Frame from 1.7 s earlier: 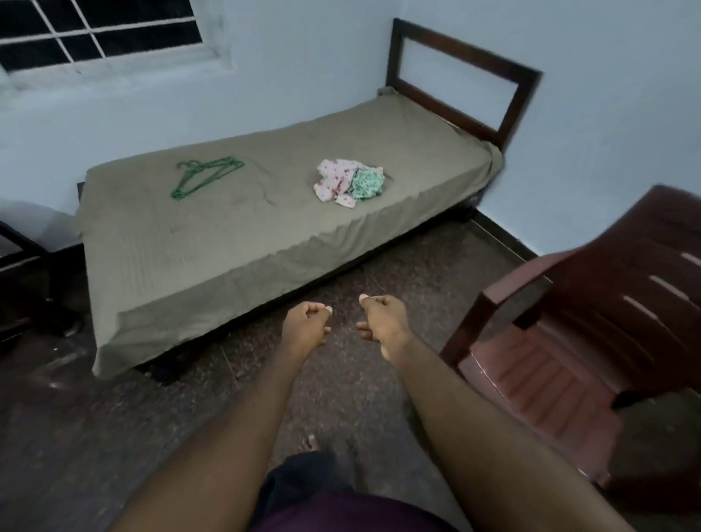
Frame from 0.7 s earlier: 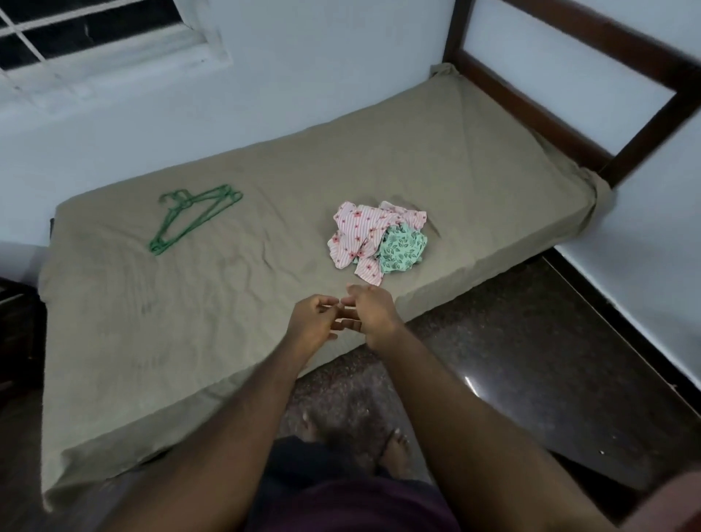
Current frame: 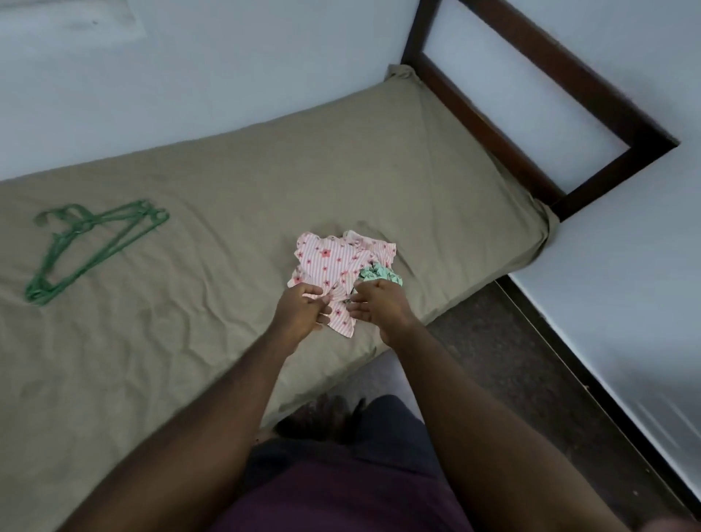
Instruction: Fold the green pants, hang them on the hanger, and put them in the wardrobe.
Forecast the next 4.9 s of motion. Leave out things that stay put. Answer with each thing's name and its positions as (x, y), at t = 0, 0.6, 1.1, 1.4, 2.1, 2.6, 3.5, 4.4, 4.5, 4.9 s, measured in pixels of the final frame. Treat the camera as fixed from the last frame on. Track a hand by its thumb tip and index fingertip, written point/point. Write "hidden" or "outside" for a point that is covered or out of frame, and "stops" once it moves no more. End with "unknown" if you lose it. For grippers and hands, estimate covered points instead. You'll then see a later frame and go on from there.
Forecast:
green leaf-print pants: (380, 274) (380, 274) (375, 285) (393, 230) (347, 144) (210, 187) (194, 279) (199, 320) (205, 321) (226, 316)
pink striped floral garment: (332, 263) (332, 263) (332, 263) (332, 263) (332, 263) (332, 263) (332, 263) (332, 263) (332, 263) (306, 266)
left hand: (327, 299)/(322, 295) (336, 270)/(337, 272) (339, 278)/(336, 282) (330, 261)/(328, 262) (297, 34)/(331, 46) (117, 121)/(124, 128) (141, 207)/(166, 243) (180, 271)/(178, 273) (185, 289)/(181, 287) (221, 331)/(216, 326)
right hand: (357, 286)/(357, 293) (383, 296)/(388, 298) (392, 286)/(393, 283) (422, 211)/(426, 204) (385, 149)/(365, 162) (252, 216)/(240, 224) (206, 233)/(201, 239) (170, 319)/(164, 310) (205, 318)/(207, 305) (289, 311)/(308, 281)

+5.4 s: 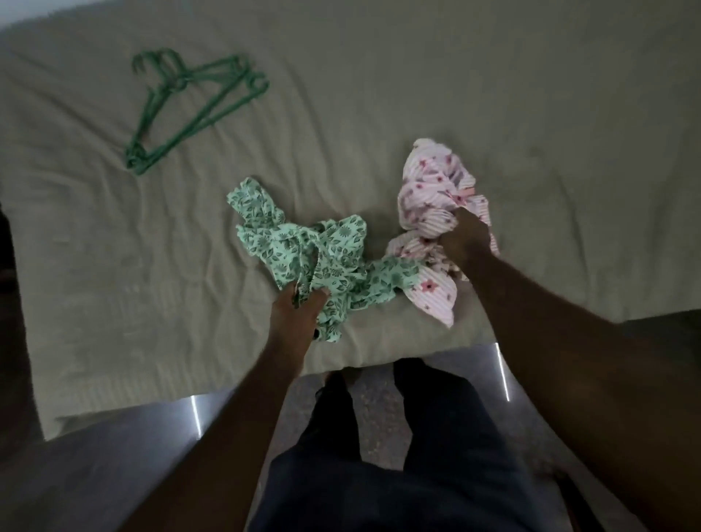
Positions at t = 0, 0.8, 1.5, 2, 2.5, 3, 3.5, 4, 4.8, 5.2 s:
green leaf-print pants: (318, 261) (330, 343) hidden hidden hidden hidden hidden hidden hidden hidden
pink striped floral garment: (436, 214) outside stops
left hand: (327, 290)/(322, 279) (390, 257)/(391, 267) unknown
right hand: (434, 232)/(445, 216) (407, 264)/(394, 249) unknown

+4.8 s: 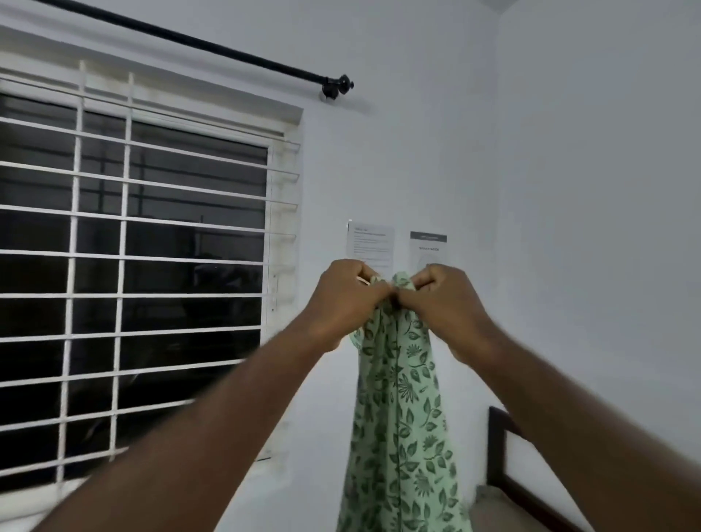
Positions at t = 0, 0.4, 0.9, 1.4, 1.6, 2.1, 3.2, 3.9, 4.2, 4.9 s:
green leaf-print pants: (400, 422) (377, 483) outside outside outside outside outside outside outside outside
left hand: (392, 285)/(381, 291) (387, 361)/(378, 361) outside outside outside outside outside outside outside outside
right hand: (395, 293)/(410, 295) (377, 389)/(367, 376) outside outside outside outside outside outside outside outside

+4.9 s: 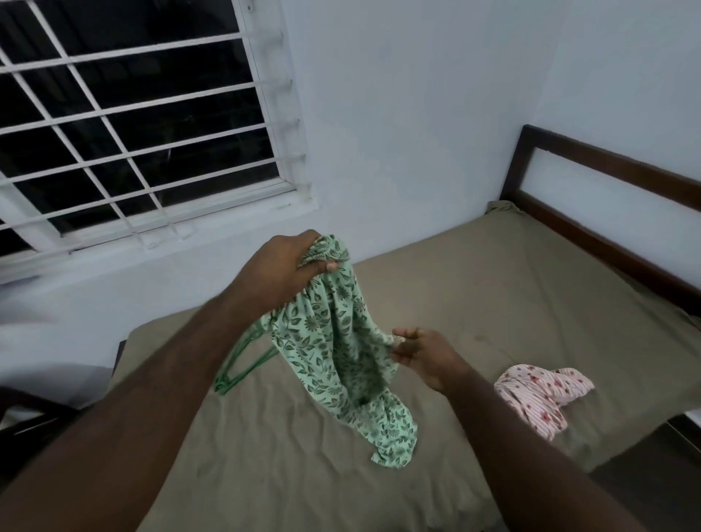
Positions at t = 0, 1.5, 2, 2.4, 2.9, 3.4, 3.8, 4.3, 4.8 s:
green leaf-print pants: (342, 351) (362, 369) (362, 375) (361, 415) (338, 421) (344, 415) (357, 405) (375, 393) (406, 369)
left hand: (339, 263)/(319, 256) (260, 481)/(273, 458) (278, 448)/(275, 458) (240, 480)/(232, 493) (213, 505)/(200, 529) (319, 494)/(317, 476) (339, 517)/(332, 509) (379, 419)/(373, 390) (419, 335)/(411, 322)
right hand: (398, 352)/(394, 339) (382, 445)/(378, 441) (384, 432)/(384, 432) (362, 504)/(362, 504) (353, 522)/(345, 529) (345, 513)/(349, 514) (375, 454)/(375, 460) (431, 360)/(438, 365) (456, 330)/(456, 332)

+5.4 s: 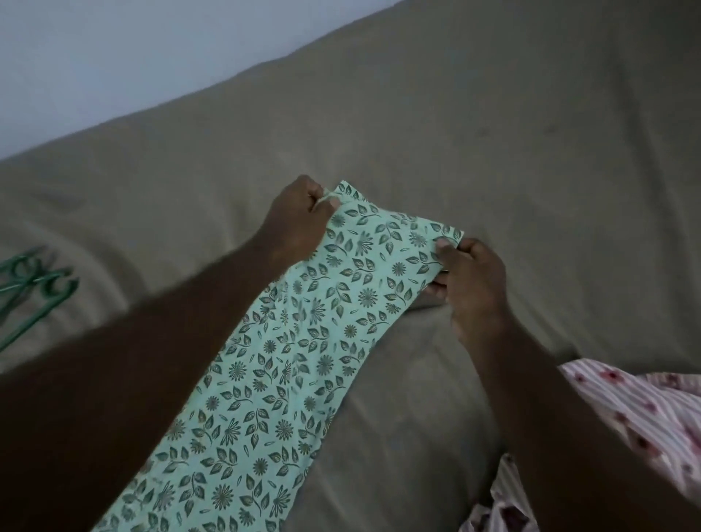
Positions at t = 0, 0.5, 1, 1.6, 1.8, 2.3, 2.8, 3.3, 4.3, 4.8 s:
green leaf-print pants: (285, 367) (278, 360) (245, 410) outside outside hidden hidden hidden hidden hidden
left hand: (334, 195)/(325, 202) (346, 207)/(333, 176) (335, 177)/(328, 174) (118, 469)/(120, 455) outside unknown
right hand: (438, 241)/(438, 247) (414, 244)/(433, 250) (421, 239)/(428, 241) outside/(214, 525) outside unknown

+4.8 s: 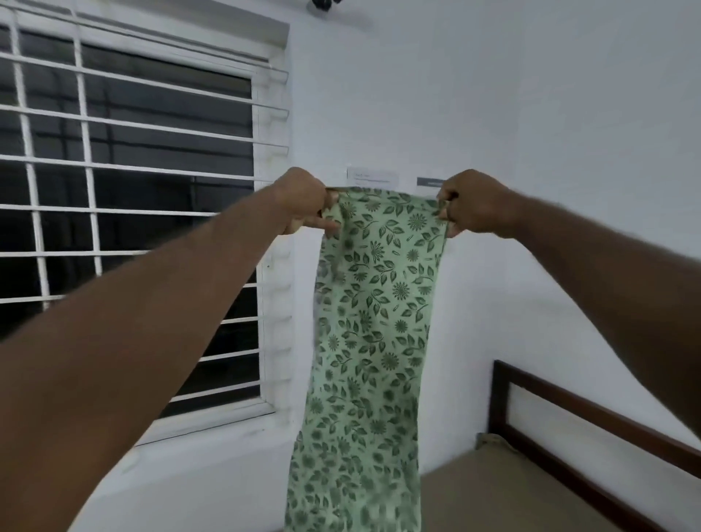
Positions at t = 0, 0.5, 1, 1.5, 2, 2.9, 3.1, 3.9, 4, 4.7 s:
green leaf-print pants: (367, 362) (395, 363) (353, 434) outside outside outside outside outside outside outside
left hand: (333, 202)/(334, 199) (352, 218)/(352, 219) (297, 276)/(302, 289) outside outside outside outside outside outside outside
right hand: (448, 214)/(443, 214) (452, 228)/(446, 227) (423, 296)/(416, 291) outside outside outside outside outside outside outside

